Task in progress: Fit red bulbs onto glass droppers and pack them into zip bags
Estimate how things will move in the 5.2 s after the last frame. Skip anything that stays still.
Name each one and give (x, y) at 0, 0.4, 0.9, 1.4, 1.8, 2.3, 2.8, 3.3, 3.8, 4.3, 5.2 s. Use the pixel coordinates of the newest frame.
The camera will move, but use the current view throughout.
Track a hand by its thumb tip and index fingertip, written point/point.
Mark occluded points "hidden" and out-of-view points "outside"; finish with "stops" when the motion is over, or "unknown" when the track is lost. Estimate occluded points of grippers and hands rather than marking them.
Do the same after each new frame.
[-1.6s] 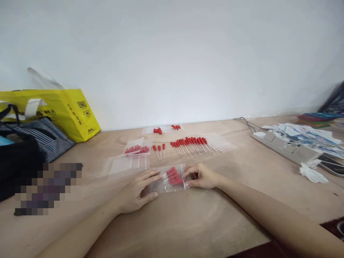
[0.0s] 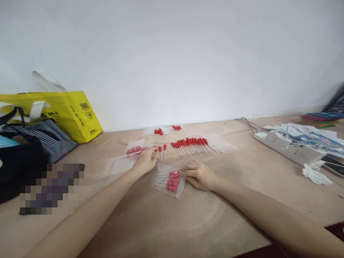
clear zip bag of red-bulb droppers: (169, 181) (170, 181) (165, 175) (160, 164) (161, 163) (160, 163) (160, 162) (160, 160) (160, 159) (161, 160) (161, 168)
three red-bulb glass droppers: (161, 153) (168, 150) stops
left hand: (157, 156)/(158, 151) (168, 151)/(168, 147) (165, 148)/(167, 143) (160, 161)/(162, 156) (150, 177)/(154, 177) (151, 175)/(152, 177) (150, 174)/(152, 175) (150, 173)/(151, 175) (162, 170)/(165, 169) (158, 169)/(160, 170) (155, 167)/(154, 162)
right hand: (184, 178)/(180, 178) (186, 180)/(182, 179) (179, 178)/(177, 180) (171, 168)/(170, 169) (178, 168)/(176, 168) (174, 173)/(175, 170) (172, 167)/(175, 169) (170, 166)/(175, 168) (167, 168)/(170, 169) (169, 166)/(172, 169) (174, 174)/(172, 176)

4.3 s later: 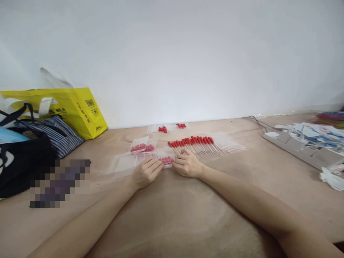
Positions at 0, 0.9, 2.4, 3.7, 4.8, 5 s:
clear zip bag of red-bulb droppers: (166, 158) (166, 167) (127, 149) stops
clear zip bag: hidden hidden (138, 163) (162, 175) (169, 172) (171, 174)
left hand: (162, 167)/(164, 168) (159, 165)/(158, 160) (129, 165)/(129, 167) (174, 185)/(171, 161) (169, 184)/(167, 159) (169, 186)/(169, 162)
right hand: (173, 165)/(177, 167) (179, 173)/(177, 175) (180, 178)/(178, 180) (182, 176)/(175, 174) (185, 192)/(173, 181) (187, 193)/(177, 185)

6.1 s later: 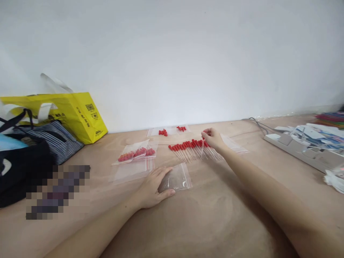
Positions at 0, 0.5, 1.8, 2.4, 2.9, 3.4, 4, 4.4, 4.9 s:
red-bulb glass dropper: (203, 143) (199, 163) (179, 183) (180, 183) (180, 183) (180, 182) (179, 181) (178, 178) (177, 178)
red-bulb glass dropper: hidden hidden (202, 144) (206, 142) (206, 162) (200, 168) (185, 183) (180, 182) (179, 183)
right hand: (203, 134)/(203, 134) (205, 152)/(208, 154) (196, 142)/(195, 142) (207, 131)/(208, 132) (211, 149)/(213, 150) (205, 157)/(208, 158) (191, 183)/(188, 181) (196, 160)/(196, 162) (188, 141)/(190, 142)

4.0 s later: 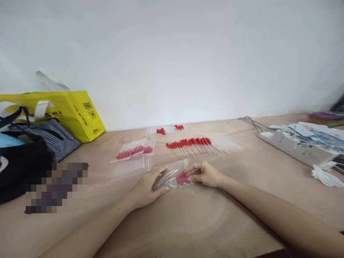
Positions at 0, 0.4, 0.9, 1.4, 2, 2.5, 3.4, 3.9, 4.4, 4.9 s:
red-bulb glass dropper: hidden hidden (188, 146) (202, 158) (186, 175) (177, 177) (175, 179) (174, 178) hidden hidden
red-bulb glass dropper: hidden hidden hidden hidden hidden hidden (169, 147) (203, 157) (191, 168) (180, 180)
right hand: (187, 179)/(185, 177) (192, 157)/(192, 159) (185, 139)/(187, 140) (206, 143)/(207, 146) (191, 175)/(192, 172) (185, 177)/(187, 175) (167, 143)/(168, 143) (206, 144)/(209, 145) (196, 159)/(200, 158) (188, 180)/(187, 180)

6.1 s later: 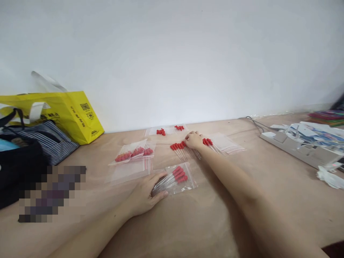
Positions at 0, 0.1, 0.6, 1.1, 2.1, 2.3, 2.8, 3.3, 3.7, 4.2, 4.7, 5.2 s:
clear zip bag: (175, 180) (175, 180) (175, 179) (175, 178) (174, 178) (174, 178) (176, 177) (176, 166) (175, 164) (173, 161) stops
red-bulb glass dropper: (189, 145) (190, 145) (202, 163) (190, 179) (178, 183) (178, 183) hidden hidden hidden hidden hidden hidden
left hand: (166, 192)/(168, 174) (166, 191)/(168, 175) (167, 190)/(169, 173) (168, 190)/(170, 173) (168, 189)/(169, 173) (167, 190)/(170, 174) (163, 182)/(172, 175) (162, 161)/(169, 159) (172, 183)/(178, 178) (165, 173)/(168, 174) (166, 172)/(166, 174) (174, 172)/(175, 173)
right hand: (185, 140)/(186, 140) (187, 137)/(187, 137) (206, 149)/(207, 152) (195, 178)/(198, 174) (189, 183)/(189, 181) (191, 173)/(190, 175) (174, 149)/(174, 147) (179, 148)/(179, 147) (196, 170)/(190, 165) (187, 167)/(188, 168) (186, 168)/(190, 171) (179, 171)/(183, 173)

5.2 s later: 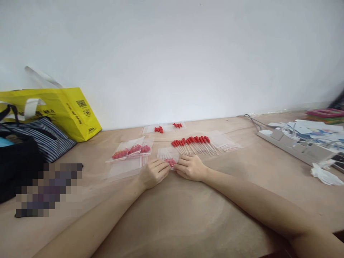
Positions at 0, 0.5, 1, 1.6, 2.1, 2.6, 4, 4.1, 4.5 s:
clear zip bag: (168, 158) (169, 158) (169, 157) (169, 158) (168, 158) (168, 158) (158, 147) stops
left hand: (170, 169)/(171, 170) (161, 169)/(164, 170) (159, 168)/(162, 169) (163, 168)/(166, 169) (167, 168)/(170, 168) (158, 168)/(162, 167) (149, 150)/(152, 150) (148, 156)/(150, 153) (138, 167)/(139, 167)
right hand: (175, 168)/(179, 170) (178, 165)/(179, 166) (178, 166)/(175, 164) (175, 166)/(174, 165) (172, 169)/(173, 169) (174, 166)/(172, 167) (186, 172)/(185, 172) (189, 171)/(188, 172) (189, 170)/(188, 170)

